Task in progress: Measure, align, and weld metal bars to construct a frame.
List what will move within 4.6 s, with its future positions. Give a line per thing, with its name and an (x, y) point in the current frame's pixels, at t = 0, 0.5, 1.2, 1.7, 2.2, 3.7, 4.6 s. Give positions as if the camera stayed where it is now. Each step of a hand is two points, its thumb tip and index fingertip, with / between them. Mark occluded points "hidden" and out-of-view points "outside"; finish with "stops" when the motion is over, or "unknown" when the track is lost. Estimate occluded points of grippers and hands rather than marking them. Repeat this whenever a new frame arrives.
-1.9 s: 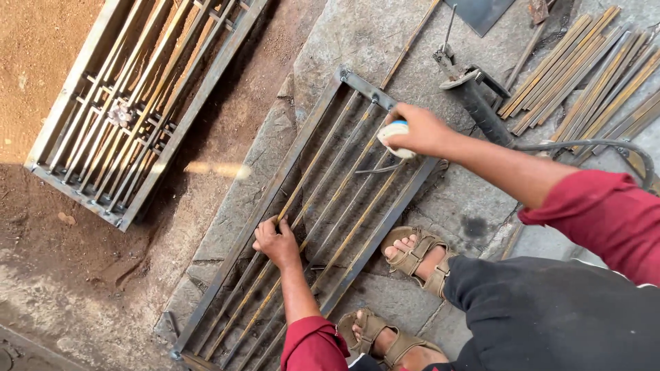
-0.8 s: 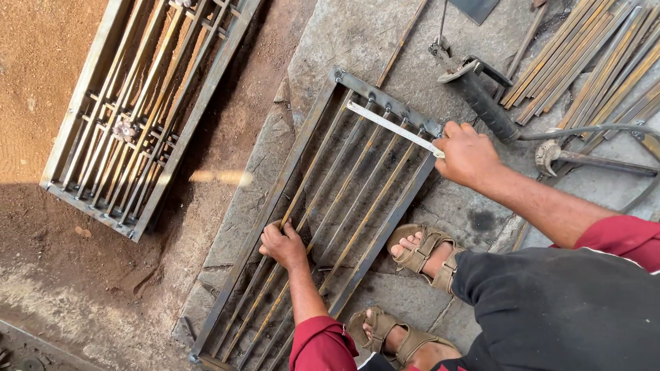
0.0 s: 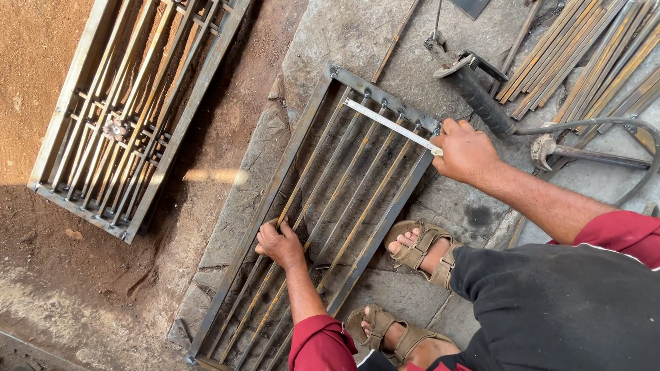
white and blue tape measure: (441, 148) (441, 148) (427, 134) (426, 135) (458, 175) stops
black welding electrode holder: (472, 91) (472, 91) (472, 91) (472, 91) (476, 80) (432, 147) (444, 141)
right hand: (438, 160)/(436, 144) (438, 159)/(435, 144) (426, 144)/(423, 131) (424, 146)/(420, 131) (452, 134)/(465, 97) (426, 153)/(423, 123) (434, 152)/(431, 122)

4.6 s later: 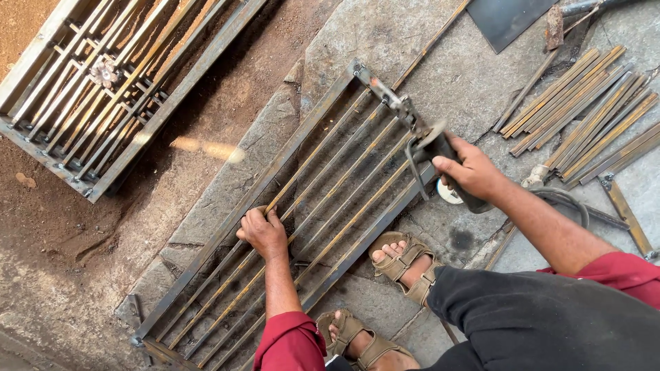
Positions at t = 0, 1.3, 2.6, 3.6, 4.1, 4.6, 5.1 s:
white and blue tape measure: (450, 192) (450, 192) (453, 192) hidden hidden hidden (187, 143)
black welding electrode holder: (443, 157) (432, 155) (459, 111) (447, 44) (336, 94) (239, 137) (151, 176)
left hand: (272, 208)/(265, 210) (273, 209)/(266, 210) (275, 211)/(267, 211) (296, 292)/(285, 290) (282, 282)/(273, 277) (193, 334)/(196, 320) (223, 321)/(227, 317)
right hand: (434, 165)/(434, 136) (428, 167)/(434, 136) (443, 208)/(456, 176) (454, 78)/(477, 69) unknown

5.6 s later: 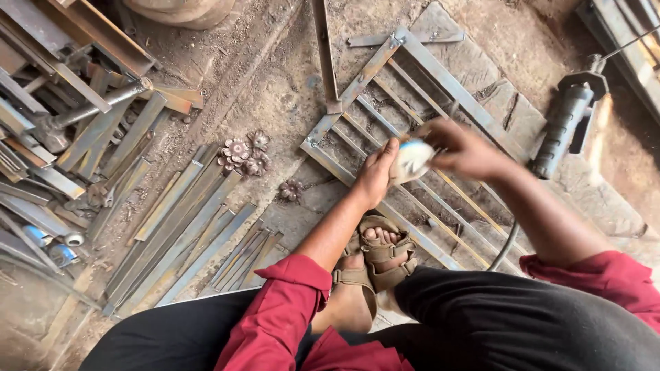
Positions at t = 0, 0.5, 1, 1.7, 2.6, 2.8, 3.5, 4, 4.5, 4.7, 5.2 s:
white and blue tape measure: (411, 160) (437, 105) (438, 60) (434, 57) (433, 56) (434, 57) (480, 41) (520, 66) stops
black welding electrode holder: (565, 122) (565, 122) (565, 122) (565, 122) (565, 122) (565, 122) (565, 122) (574, 92) (518, 118) (451, 138) (437, 141)
left hand: (398, 146)/(404, 144) (379, 153)/(380, 151) (430, 161)/(436, 152) (437, 150)/(432, 155) (437, 146)/(431, 149) (435, 148)/(428, 152) (432, 157)/(425, 160) (431, 153)/(425, 155) (434, 154)/(426, 159) (440, 160)/(438, 154) (440, 132)/(448, 135)
right hand: (434, 165)/(425, 137) (443, 127)/(426, 122) (441, 87)/(419, 87) (436, 88)/(413, 92) (435, 88)/(412, 91) (434, 89)/(412, 91) (465, 77)/(455, 62) (558, 106)/(608, 91) (503, 131)/(524, 115) (458, 159)/(458, 119) (440, 162)/(440, 122)

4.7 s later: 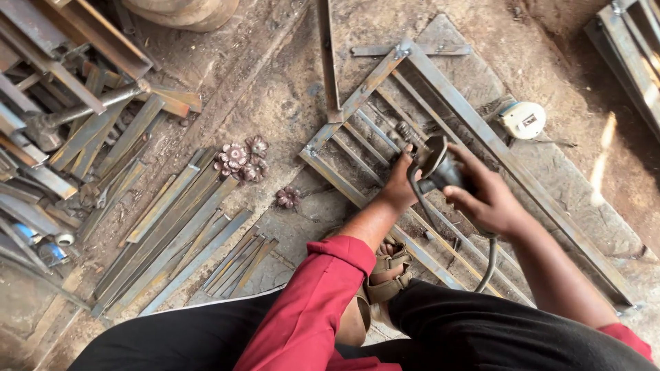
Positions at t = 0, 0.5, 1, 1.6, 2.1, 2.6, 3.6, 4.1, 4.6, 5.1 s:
black welding electrode holder: (441, 168) (426, 169) (427, 173) (437, 181) (421, 175) (416, 174) (412, 171) (412, 172) (414, 172) (482, 145)
left hand: (430, 179)/(428, 172) (432, 152)/(440, 155) (454, 177)/(451, 165) (424, 151)/(438, 152) (424, 160)/(433, 160) (422, 156)/(432, 154) (413, 152)/(422, 152) (405, 149)/(418, 139) (412, 153)/(423, 151) (418, 165)/(425, 167)
right hand: (446, 189)/(450, 146) (428, 189)/(432, 146) (419, 204)/(432, 151) (428, 192)/(433, 152) (414, 210)/(432, 150) (412, 210)/(428, 147) (405, 207)/(421, 141) (405, 209)/(420, 144) (404, 211)/(422, 145) (451, 172)/(486, 137)

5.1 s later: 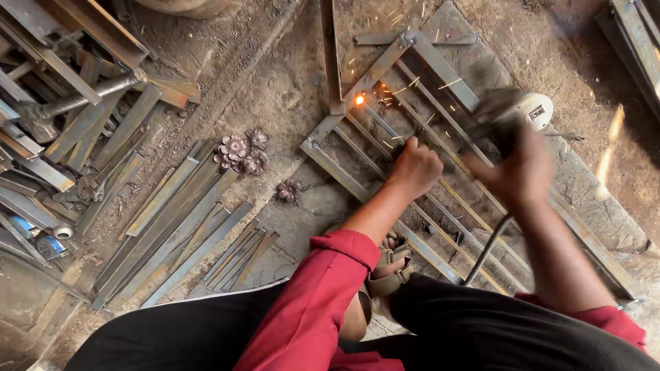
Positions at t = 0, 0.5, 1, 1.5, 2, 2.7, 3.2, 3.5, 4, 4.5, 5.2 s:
white and blue tape measure: (534, 111) (515, 119) (534, 86) (477, 61) (484, 46) (475, 25) (466, 17) (474, 21) outside stops
black welding electrode holder: (501, 129) (541, 163) (541, 163) (541, 163) (541, 163) (541, 163) (541, 163) (541, 163) (553, 141) (513, 138) (428, 139)
left hand: (434, 152)/(441, 154) (440, 171)/(440, 154) (445, 169)/(440, 154) (448, 164)/(439, 161) (446, 158)/(435, 163) (446, 161)/(436, 162) (441, 154)/(434, 160) (444, 158)/(435, 156) (445, 154)/(439, 156) (444, 161)/(442, 156) (440, 163)/(434, 147)
right hand: (468, 157)/(506, 121) (502, 133)/(529, 98) (505, 112)/(521, 86) (462, 86)/(454, 63) (464, 74)/(455, 70) (469, 56)/(458, 50) (466, 52)/(455, 47) (479, 58)/(461, 48) (529, 111)/(572, 90) (496, 136)/(512, 102) (428, 166)/(431, 112)

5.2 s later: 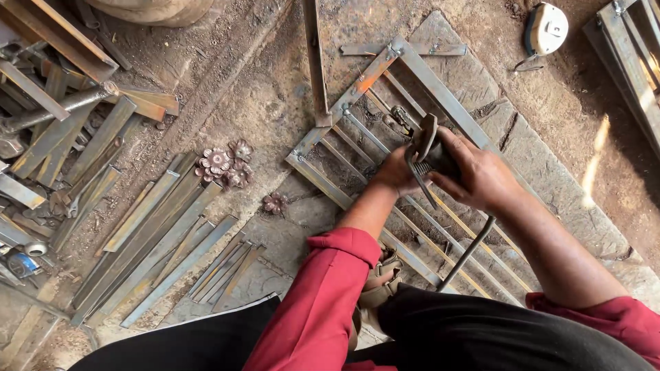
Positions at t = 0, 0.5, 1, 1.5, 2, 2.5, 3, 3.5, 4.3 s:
white and blue tape measure: (547, 29) (547, 29) (547, 29) (547, 29) (547, 29) (547, 29) (547, 29) outside (410, 54)
black welding electrode holder: (435, 153) (436, 153) (433, 158) (434, 162) (435, 162) (532, 137) (602, 149) stops
left hand: (440, 171)/(432, 155) (426, 142)/(434, 145) (436, 171)/(437, 162) (416, 146)/(424, 150) (425, 169)/(430, 153) (437, 173)/(435, 158) (431, 158)/(428, 147) (442, 162)/(437, 147) (452, 164)/(441, 148)
right hand: (433, 180)/(438, 125) (431, 180)/(438, 125) (429, 183)/(435, 128) (425, 181)/(432, 119) (425, 179)/(432, 122) (492, 156)/(520, 129) (545, 111)/(580, 98) (501, 35)/(537, 5) (408, 97)/(380, 86)

